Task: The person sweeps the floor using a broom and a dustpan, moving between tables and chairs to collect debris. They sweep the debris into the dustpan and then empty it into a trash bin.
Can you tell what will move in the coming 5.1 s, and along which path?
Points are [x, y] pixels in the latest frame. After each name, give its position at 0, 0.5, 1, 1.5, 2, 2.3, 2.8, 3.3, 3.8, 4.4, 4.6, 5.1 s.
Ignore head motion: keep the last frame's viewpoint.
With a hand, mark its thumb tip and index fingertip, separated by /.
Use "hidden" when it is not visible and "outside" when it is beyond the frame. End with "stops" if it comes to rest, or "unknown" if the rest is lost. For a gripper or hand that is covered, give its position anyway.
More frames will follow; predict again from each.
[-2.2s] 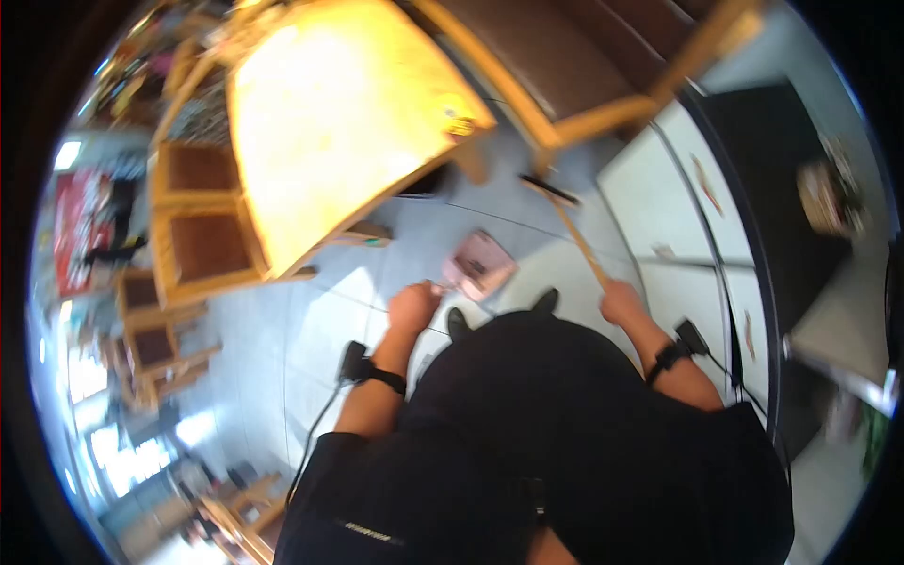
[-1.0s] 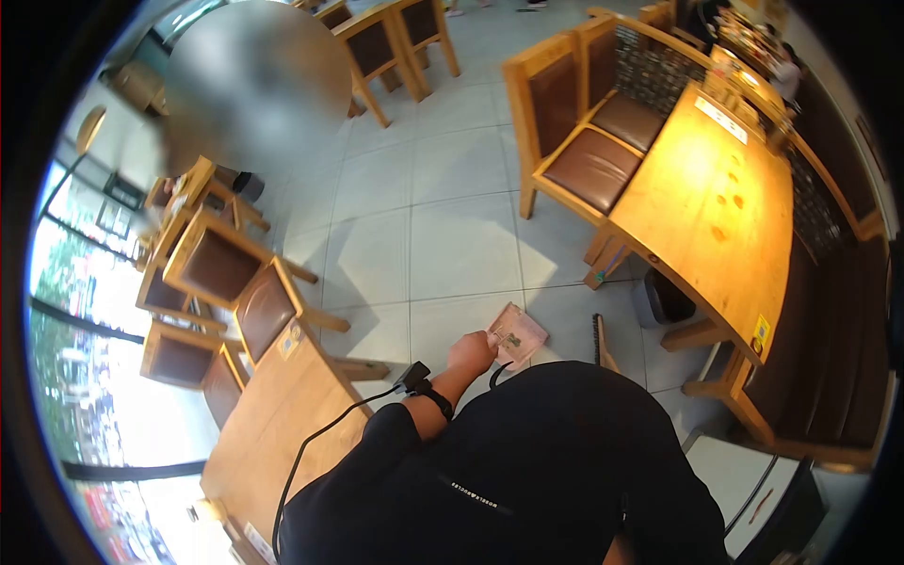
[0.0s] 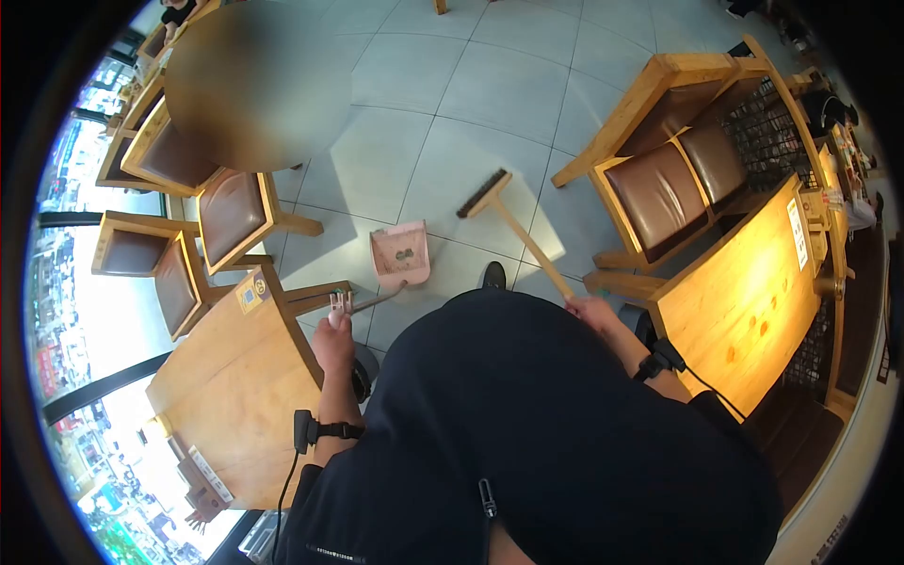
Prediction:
wooden-handled broom: [523, 236] [515, 147] [531, 121] [429, 137] [484, 72] [442, 87] [378, 134] [323, 127] [312, 173] [287, 199] [291, 211] [361, 142]
pink long-handled dustpan: [400, 257] [378, 166] [362, 141] [366, 126] [357, 127] [351, 127] [326, 181] [303, 198] [297, 225] [301, 245] [308, 255] [332, 226]
left hand: [346, 315]/[338, 325] [321, 209]/[310, 220] [326, 153]/[313, 163] [335, 138]/[322, 146] unknown
right hand: [568, 297]/[569, 305] [538, 206]/[542, 209] [544, 159]/[543, 167] [484, 158]/[488, 161] [525, 97]/[529, 98] [481, 105]/[485, 105] [436, 133]/[439, 132] [379, 105]/[379, 107] [358, 155]/[361, 156] [334, 162]/[334, 166] [330, 186]/[336, 186] [413, 158]/[426, 155]

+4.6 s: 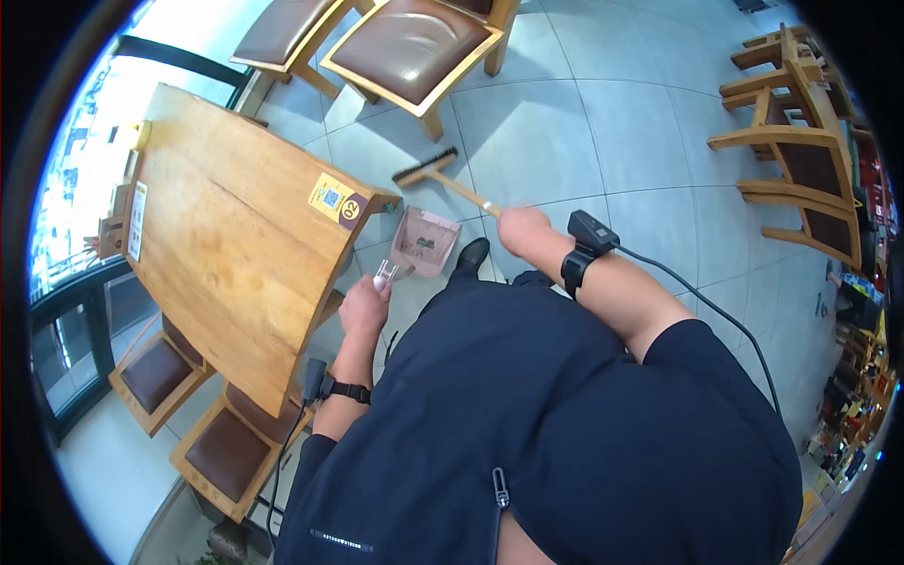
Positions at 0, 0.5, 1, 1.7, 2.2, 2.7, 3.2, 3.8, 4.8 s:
wooden-handled broom: [459, 189] [569, 229] [646, 266] [704, 313] [716, 270] [757, 199] [739, 99] [695, 41] [749, 137]
pink long-handled dustpan: [424, 244] [465, 240] [535, 228] [628, 210] [670, 155] [682, 102] [689, 71] [679, 45] [682, 99]
left hand: [387, 287]/[373, 292] [400, 263]/[381, 263] [474, 236]/[450, 234] [581, 191]/[557, 184] [638, 127]/[618, 120] [657, 86]/[638, 81] [667, 55]/[653, 52] [666, 38]/[656, 37] [655, 89]/[639, 88]
right hand: [510, 233]/[512, 235] [571, 303]/[578, 305] [640, 328]/[639, 330] [684, 335]/[680, 342] [707, 307]/[696, 309] [752, 235]/[753, 243] [752, 138]/[749, 140] [715, 79]/[711, 79] [762, 184]/[757, 185]

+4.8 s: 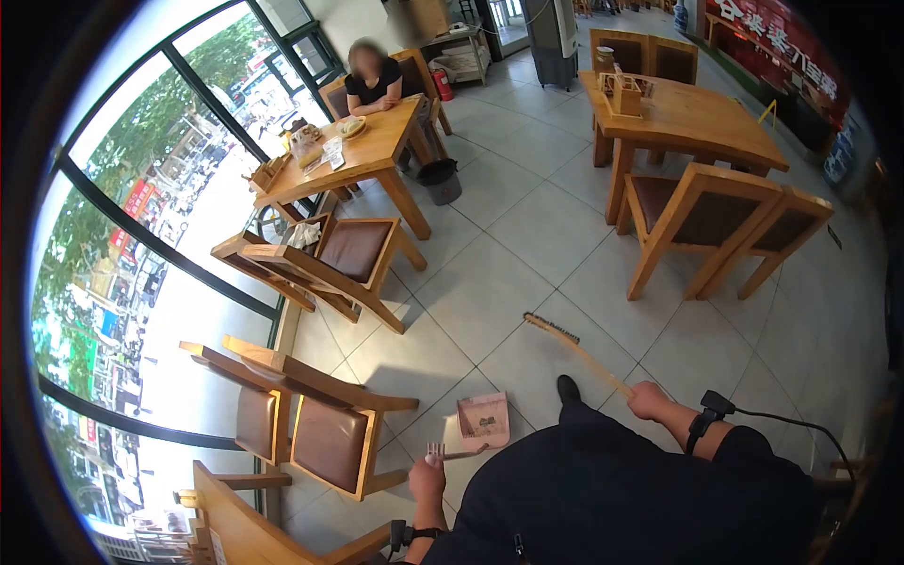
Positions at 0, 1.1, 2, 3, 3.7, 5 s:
wooden-handled broom: [590, 360] [606, 374] [682, 365] [664, 333] [640, 345] [705, 350]
pink long-handled dustpan: [483, 422] [490, 453] [494, 437] [516, 356] [525, 349] [674, 320]
left hand: [439, 459]/[429, 466] [449, 491]/[439, 499] [451, 484]/[442, 491] [466, 380]/[454, 389] [467, 360]/[451, 363] [623, 318]/[606, 318]
right hand: [632, 401]/[632, 401] [637, 400]/[647, 404] [714, 387]/[717, 392] [687, 360]/[688, 362] [644, 386]/[643, 391] [704, 397]/[703, 403]

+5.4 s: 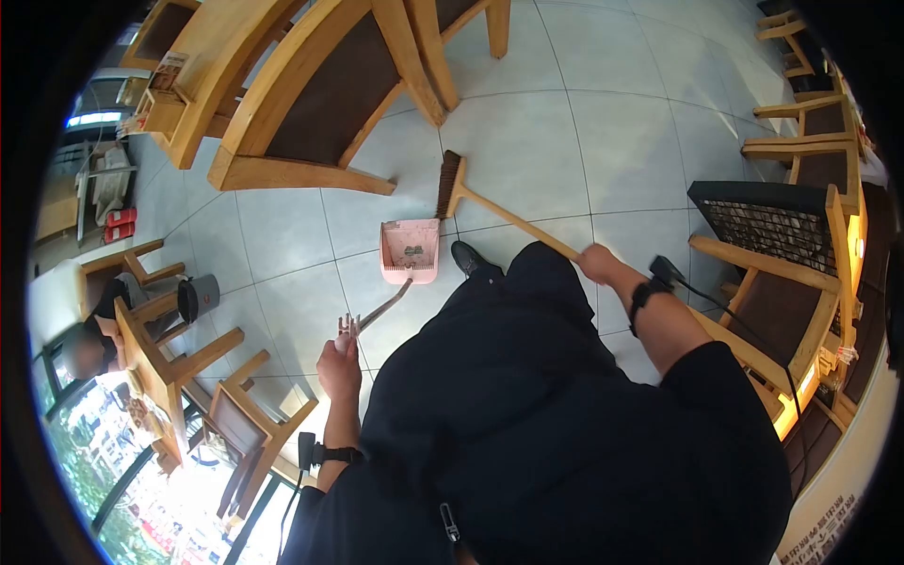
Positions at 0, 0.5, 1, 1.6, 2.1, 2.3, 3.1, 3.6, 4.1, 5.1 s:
wooden-handled broom: [508, 216] [489, 178] [505, 171] [503, 143] [588, 80] [596, 64] [559, 152] [611, 124] [657, 85] outside
pink long-handled dustpan: [410, 251] [409, 237] [414, 214] [435, 182] [470, 141] [482, 129] [473, 160] [496, 150] [566, 70] [541, 14]
left hand: [353, 340]/[343, 350] [365, 336]/[357, 353] [383, 319]/[376, 345] [413, 291]/[403, 312] [426, 216]/[410, 231] [439, 185]/[421, 197] [432, 178]/[414, 187] [446, 181]/[428, 192] [524, 93]/[505, 105] [523, 37]/[509, 45]
right hand: [574, 260]/[587, 267] [558, 212]/[561, 215] [590, 200]/[591, 199] [589, 164]/[589, 163] [665, 122]/[671, 130] [645, 97]/[647, 100] [630, 193]/[630, 196] [663, 185]/[668, 193] [692, 127]/[693, 133] [626, 8]/[629, 12]

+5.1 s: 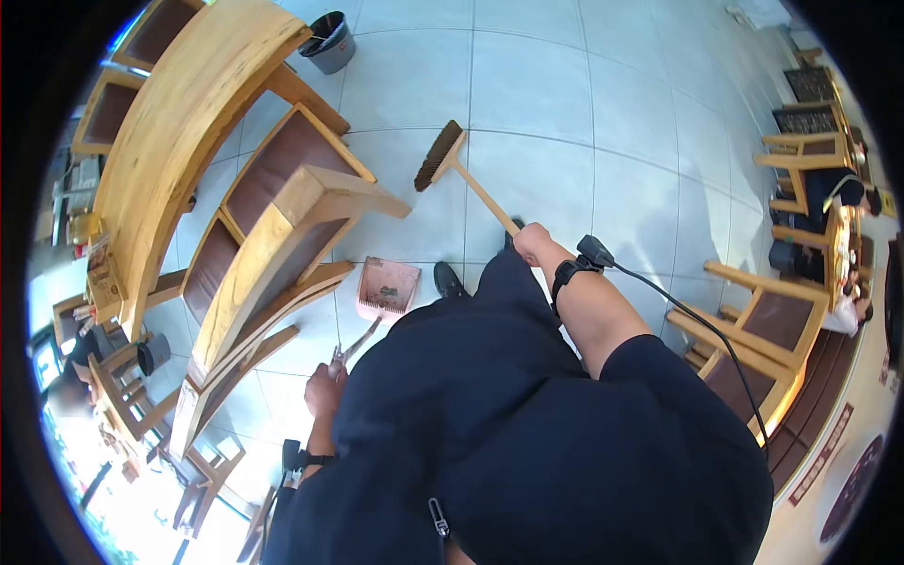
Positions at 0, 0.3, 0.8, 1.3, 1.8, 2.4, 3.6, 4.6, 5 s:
wooden-handled broom: [477, 188] [444, 129] [400, 30] [378, 47] [460, 129] [458, 55] [489, 111] [488, 93] [499, 134]
pink long-handled dustpan: [387, 290] [378, 268] [385, 225] [406, 195] [409, 208] [427, 182] [439, 163] [447, 186] [456, 194]
left hand: [342, 368]/[329, 377] [345, 371]/[332, 381] [385, 352]/[376, 371] [406, 314]/[398, 335] [383, 252]/[374, 271] [408, 229]/[399, 246] [439, 195]/[433, 214] [451, 222]/[446, 240] [453, 229]/[448, 247]
right hand: [522, 244]/[522, 253] [497, 176]/[500, 182] [470, 21]/[475, 25] [419, 61]/[425, 63] [538, 135]/[540, 134] [524, 51]/[524, 52] [560, 87]/[563, 87] [560, 74]/[558, 72] [566, 106]/[568, 104]

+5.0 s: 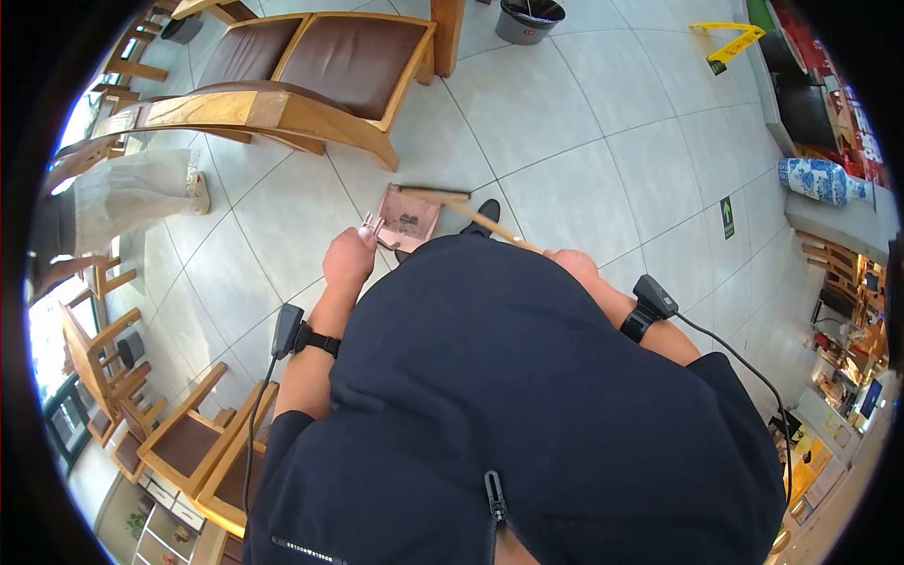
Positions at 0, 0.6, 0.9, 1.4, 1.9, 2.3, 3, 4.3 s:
wooden-handled broom: [487, 223] [575, 242] [636, 295] [684, 271] [674, 139] [646, 84] [661, 45] outside
pink long-handled dustpan: [407, 220] [432, 221] [467, 211] [535, 152] [565, 92] [564, 63] [569, 36] [559, 21]
left hand: [372, 238]/[358, 243] [376, 245]/[360, 248] [393, 234]/[372, 239] [456, 164]/[430, 173] [499, 93]/[476, 101] [511, 55]/[487, 60] [529, 39]/[510, 40] [546, 43]/[533, 41]
right hand: [550, 268]/[555, 268] [597, 318]/[601, 325] [628, 336]/[622, 339] [676, 271]/[672, 269] [656, 166]/[654, 169] [663, 122]/[662, 129] [695, 97]/[698, 104] [661, 28]/[656, 30]

